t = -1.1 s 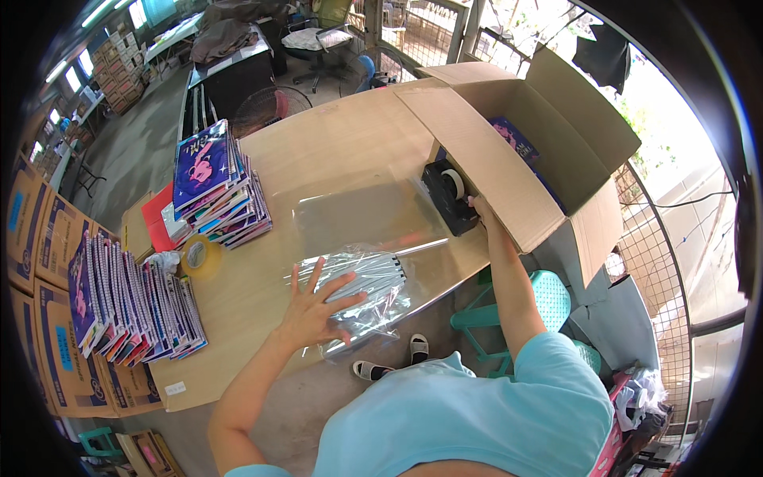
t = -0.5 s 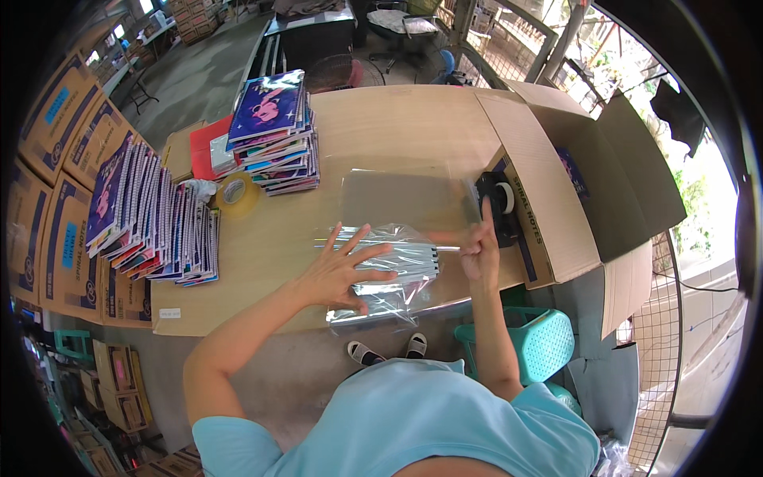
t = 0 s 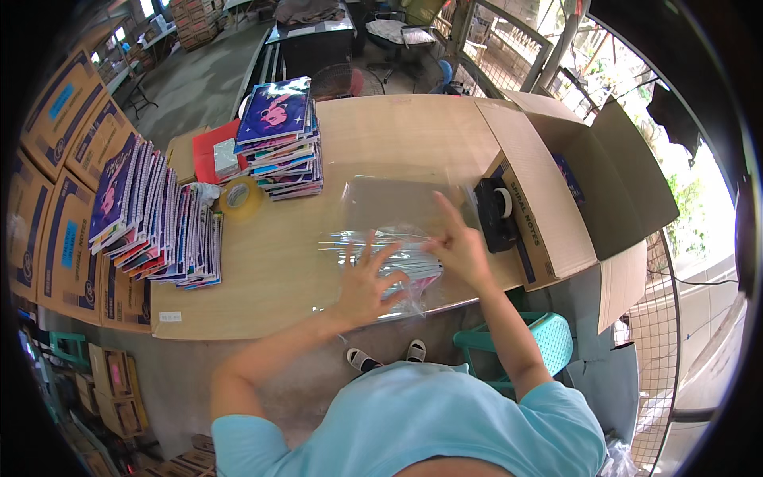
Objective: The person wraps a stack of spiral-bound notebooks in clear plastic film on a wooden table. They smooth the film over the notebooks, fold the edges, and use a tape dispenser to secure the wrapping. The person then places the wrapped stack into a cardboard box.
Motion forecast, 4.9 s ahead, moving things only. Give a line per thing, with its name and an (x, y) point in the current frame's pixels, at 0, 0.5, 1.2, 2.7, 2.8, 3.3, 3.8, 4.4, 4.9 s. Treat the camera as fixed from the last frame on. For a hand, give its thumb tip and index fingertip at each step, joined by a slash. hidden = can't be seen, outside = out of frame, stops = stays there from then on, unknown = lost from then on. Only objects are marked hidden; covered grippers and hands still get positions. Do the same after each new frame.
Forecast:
left hand: (405, 295)/(404, 278) (385, 229)/(377, 204) (391, 281)/(375, 262) (387, 268)/(372, 263) (387, 265)/(372, 263) (385, 261)/(381, 240) (381, 265)/(384, 263) (388, 271)/(390, 257) (396, 285)/(400, 245)
right hand: (424, 259)/(440, 200) (477, 259)/(466, 241) (413, 268)/(421, 257) (414, 260)/(420, 255) (413, 260)/(420, 256) (409, 254)/(414, 236) (437, 255)/(437, 223) (412, 294)/(405, 288) (497, 240)/(506, 227)

